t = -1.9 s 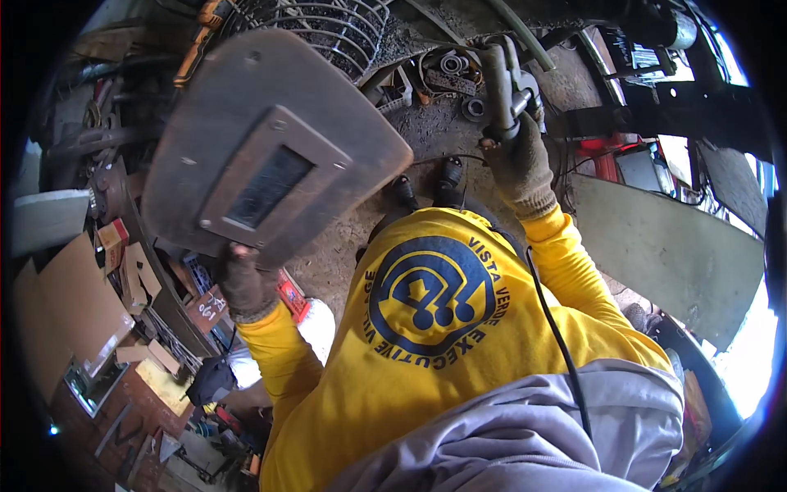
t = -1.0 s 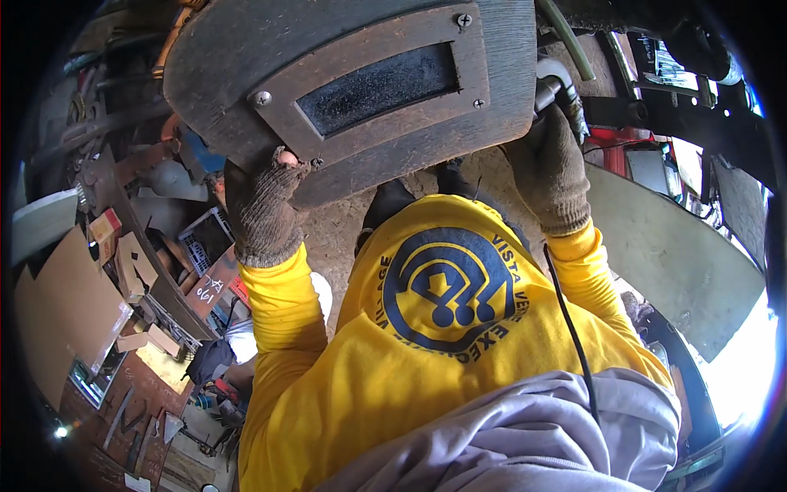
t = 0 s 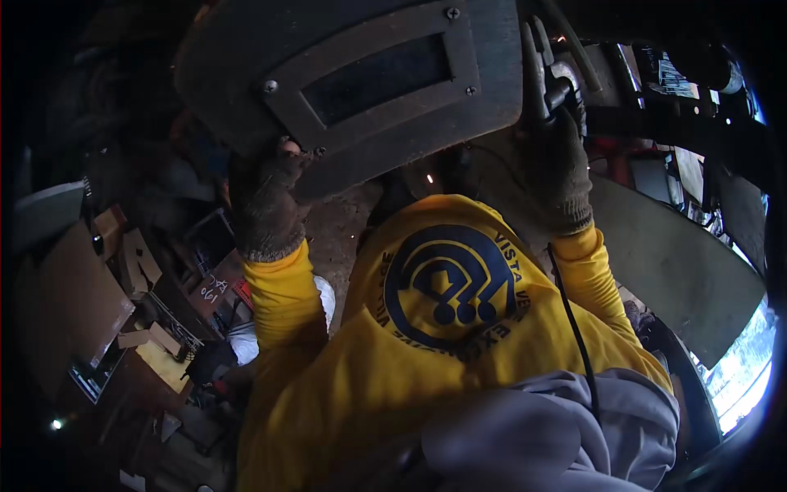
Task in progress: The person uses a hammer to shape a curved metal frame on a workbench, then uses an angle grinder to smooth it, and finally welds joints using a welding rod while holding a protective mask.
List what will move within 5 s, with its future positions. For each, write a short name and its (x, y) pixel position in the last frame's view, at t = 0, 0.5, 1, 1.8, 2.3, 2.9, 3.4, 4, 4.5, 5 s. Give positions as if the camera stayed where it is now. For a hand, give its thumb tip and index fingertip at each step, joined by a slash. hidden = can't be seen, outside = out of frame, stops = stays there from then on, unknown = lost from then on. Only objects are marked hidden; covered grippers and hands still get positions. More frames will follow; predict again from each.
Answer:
brown handheld welding mask: (359, 68) (428, 88) (364, 86) (153, 209) (182, 131) (210, 100) (251, 94) (214, 89) (206, 95) (208, 101)
electrode holder with welding rod: (547, 80) (597, 75) (594, 98) (543, 95) (489, 122) (474, 127) (471, 127) (472, 130) (474, 143) (472, 156)
left hand: (258, 166)/(272, 126) (341, 131)/(330, 116) (287, 141)/(280, 109) (189, 158)/(217, 140) (155, 192)/(170, 151) (151, 168)/(161, 140) (151, 176)/(174, 133) (151, 165)/(158, 141) (178, 149)/(164, 134) (156, 168)/(167, 141)
right hand: (519, 137)/(542, 106) (580, 110)/(569, 86) (585, 131)/(577, 101) (523, 149)/(522, 115) (463, 162)/(486, 135) (453, 158)/(469, 134) (454, 154)/(468, 129) (456, 159)/(468, 130) (455, 169)/(468, 141) (455, 187)/(460, 156)

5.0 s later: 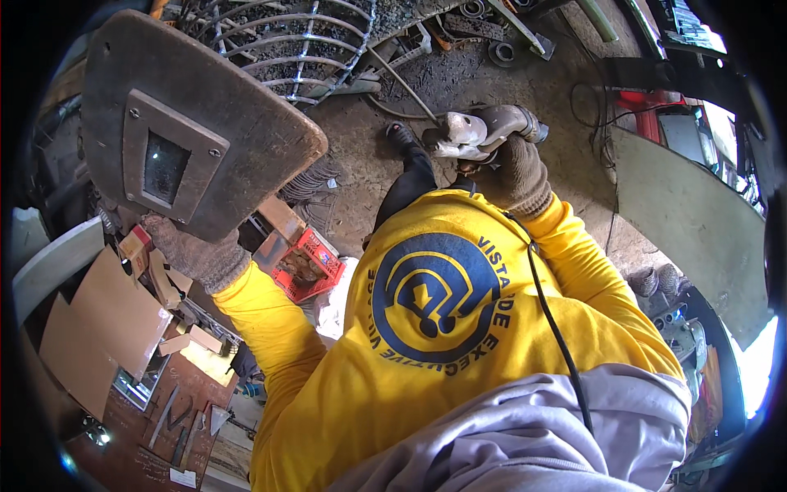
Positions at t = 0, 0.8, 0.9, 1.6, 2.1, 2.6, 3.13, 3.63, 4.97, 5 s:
brown handheld welding mask: (187, 130) (268, 116) (289, 118) (343, 100) (347, 98) (341, 99) (340, 101) (337, 103) (144, 149) (142, 145)
electrode holder with welding rod: (482, 130) (497, 116) (531, 117) hidden hidden hidden hidden hidden (506, 80) (503, 81)
left hand: (152, 213)/(159, 179) (156, 242)/(171, 179) (168, 243)/(179, 181) (233, 194)/(211, 181) (206, 208)/(183, 204) (225, 204)/(207, 195) (201, 215)/(175, 199) (195, 220)/(173, 199) (150, 231)/(113, 247) (149, 229)/(114, 246)
right hand: (468, 166)/(469, 133) (465, 150)/(468, 120) (464, 148)/(470, 118) (479, 142)/(482, 123) (480, 146)/(482, 112) (475, 153)/(476, 120) (482, 146)/(483, 118) (481, 150)/(480, 119) (488, 134)/(502, 90) (485, 136)/(498, 92)

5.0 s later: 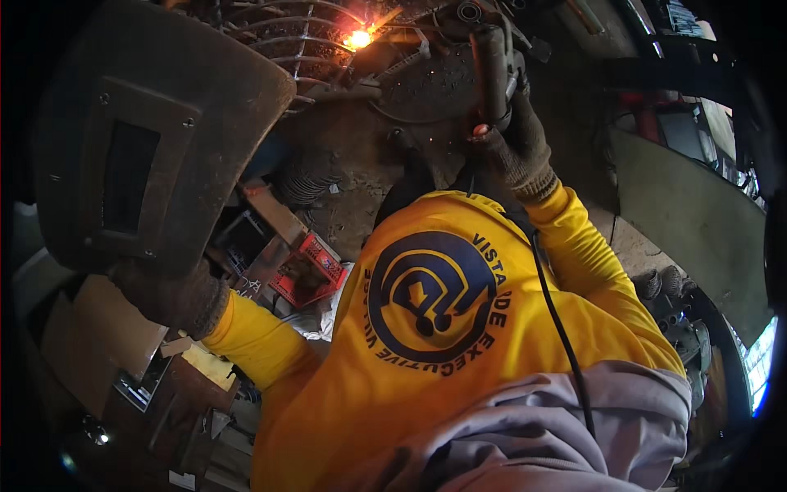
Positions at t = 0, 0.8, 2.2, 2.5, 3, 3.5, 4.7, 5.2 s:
brown handheld welding mask: (148, 139) (161, 138) (166, 110) (182, 108) (172, 111) (303, 118) (326, 106) (322, 107)
electrode holder with welding rod: (496, 76) (482, 89) (447, 136) (444, 138) (441, 133) hidden hidden hidden
left hand: (151, 220)/(117, 235) (172, 208)/(129, 225) (172, 178)/(125, 190) (175, 173)/(130, 187) (177, 174)/(126, 191) (175, 202)/(162, 172) (165, 208)/(179, 171) (211, 177)/(160, 184)
right hand: (479, 130)/(492, 89) (471, 148)/(474, 103) (437, 172)/(442, 144) (431, 171)/(440, 144) (435, 166)/(439, 138) (444, 157)/(449, 132) (457, 154)/(462, 127) (458, 152)/(462, 128)

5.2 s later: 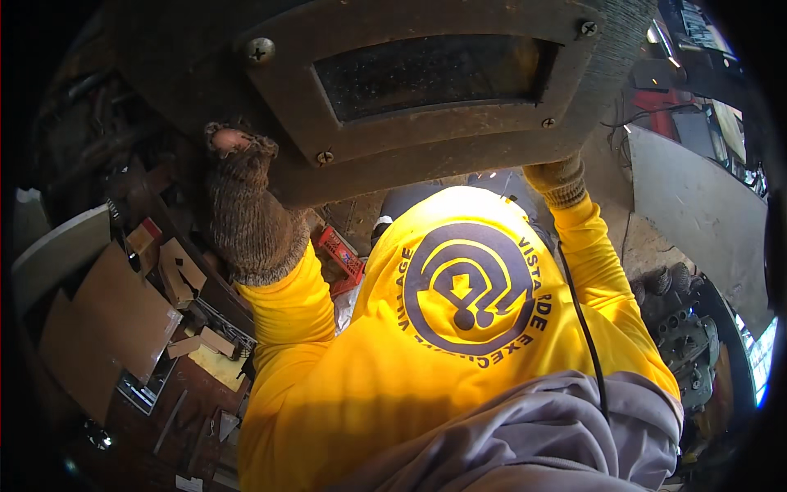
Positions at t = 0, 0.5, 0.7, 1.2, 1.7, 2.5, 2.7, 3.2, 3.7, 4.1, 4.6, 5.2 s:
brown handheld welding mask: (412, 64) (411, 65) (412, 66) (411, 66) (331, 59) (276, 28) (290, 58) (284, 4) (199, 44) (230, 53) (245, 56) (180, 77)
electrode holder with welding rod: hidden hidden hidden hidden (576, 91) (597, 176) (578, 182) (598, 149) (560, 121) (527, 99) (509, 90) (524, 94)
left hand: (255, 137)/(194, 133) (208, 188)/(193, 127) (181, 185)/(204, 129) (217, 146)/(198, 134) (238, 170)/(203, 161) (258, 16)/(212, 2) (273, 13)/outside (222, 38)/(210, 36) (144, 134)/(162, 100) (180, 129)/(188, 96) (216, 130)/(191, 105) (212, 134)/(171, 121)
right hand: (521, 135)/(529, 110) (521, 135)/(535, 113) (523, 135)/(532, 108) (521, 133)/(530, 107) (537, 117)/(560, 88) (542, 183)/(565, 182) (523, 194)/(546, 191) (567, 177)/(579, 158) (535, 163)/(531, 143) (509, 141)/(498, 122) (497, 135)/(485, 117) (501, 136)/(494, 115)

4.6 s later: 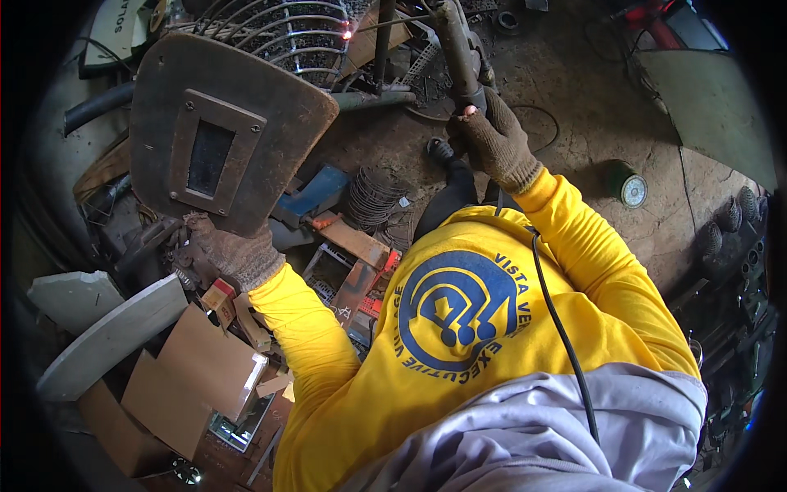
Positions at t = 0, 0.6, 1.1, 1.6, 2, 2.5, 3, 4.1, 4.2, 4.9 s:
brown handheld welding mask: (224, 133) (183, 165) (198, 168) (234, 158) (243, 157) (272, 130) (163, 96) (175, 69) (175, 71) (172, 81)
electrode holder with welding rod: (460, 59) (473, 55) (483, 38) (462, 36) (454, 42) (457, 39) (459, 42) (458, 41) (458, 43) (467, 34)
left hand: (220, 195)/(201, 182) (224, 198)/(189, 198) (212, 222)/(192, 205) (263, 206)/(218, 202) (246, 217)/(221, 205) (223, 222)/(222, 193) (210, 123)/(169, 143) (164, 123)/(172, 88) (164, 125)/(170, 92) (168, 113)/(169, 98)
right hand: (465, 108)/(456, 96) (468, 106)/(461, 89) (490, 86)/(475, 78) (481, 83)/(469, 79) (472, 86)/(461, 83) (474, 88)/(463, 84) (474, 89)/(464, 83) (475, 90)/(466, 82) (475, 91)/(466, 82) (477, 82)/(464, 75)

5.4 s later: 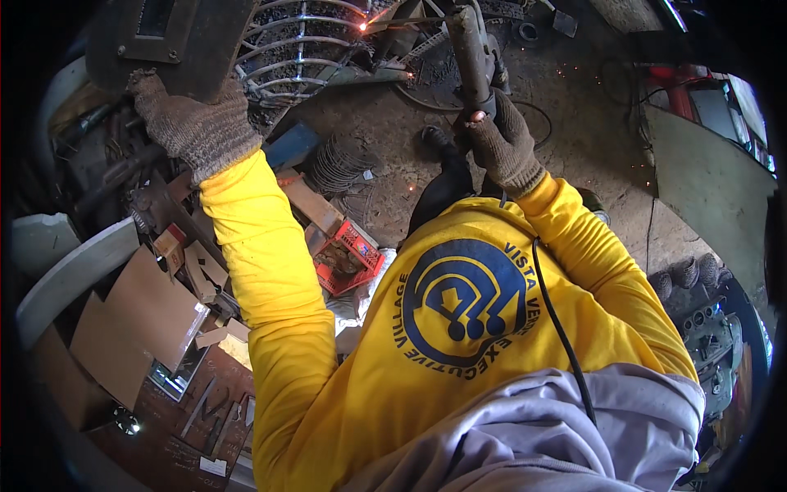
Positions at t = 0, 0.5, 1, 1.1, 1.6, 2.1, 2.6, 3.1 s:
brown handheld welding mask: (166, 30) (130, 33) (165, 32) stops
electrode holder with welding rod: (473, 61) (476, 62) (478, 62) (474, 64) (471, 64) (494, 62) (473, 66) (466, 68)
left hand: (145, 73)/(147, 50) (138, 77)/(151, 50) (147, 80)/(158, 51) (155, 75)/(157, 56) (142, 72)/(152, 50) (143, 68)/(152, 47) (138, 92)/(158, 47) (147, 74)/(158, 45)

